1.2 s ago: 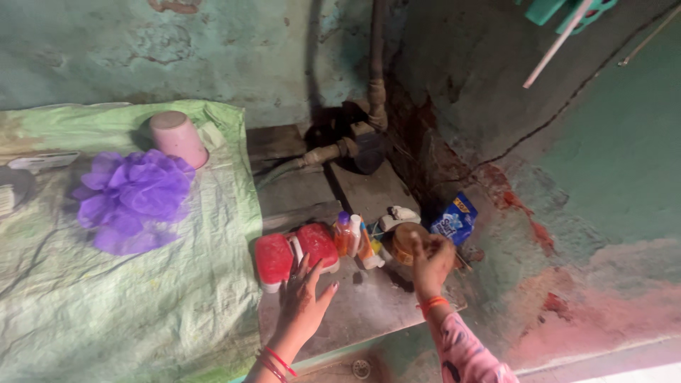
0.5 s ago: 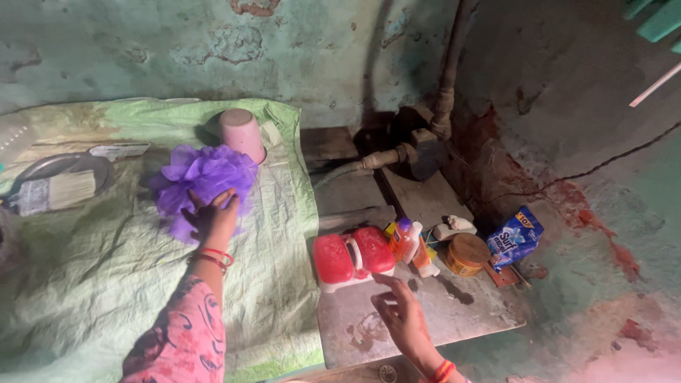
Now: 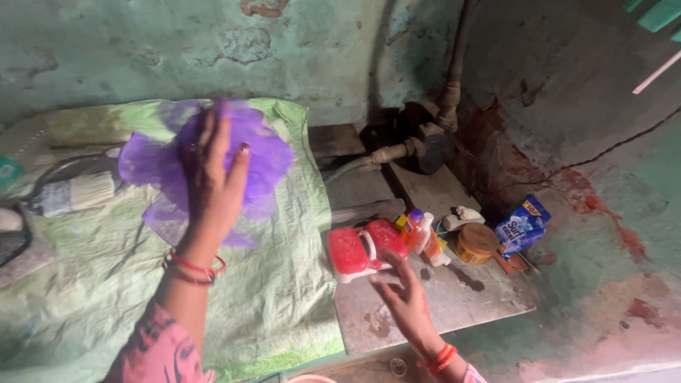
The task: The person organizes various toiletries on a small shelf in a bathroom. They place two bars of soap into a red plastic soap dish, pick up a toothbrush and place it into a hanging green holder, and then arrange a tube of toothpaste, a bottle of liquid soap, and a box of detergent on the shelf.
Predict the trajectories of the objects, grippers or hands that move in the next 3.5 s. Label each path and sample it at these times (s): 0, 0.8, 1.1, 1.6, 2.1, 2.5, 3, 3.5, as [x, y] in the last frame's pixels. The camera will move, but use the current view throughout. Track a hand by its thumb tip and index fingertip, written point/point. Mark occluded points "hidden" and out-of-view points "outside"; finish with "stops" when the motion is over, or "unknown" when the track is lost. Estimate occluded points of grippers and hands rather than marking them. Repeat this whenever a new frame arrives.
purple mesh bath loofah: [213, 168] [316, 277] [250, 209] [294, 216] [301, 239] stops
left hand: [246, 152]/[227, 111] [300, 281]/[282, 246] [265, 223]/[226, 205] [301, 246]/[275, 208] [354, 277]/[319, 235] [365, 345]/[328, 275] outside unknown
right hand: [373, 280]/[382, 250] [358, 275]/[350, 257] [367, 288]/[358, 277] [397, 294]/[386, 286] [392, 283]/[394, 259] [421, 314]/[471, 265] outside/[578, 376] unknown

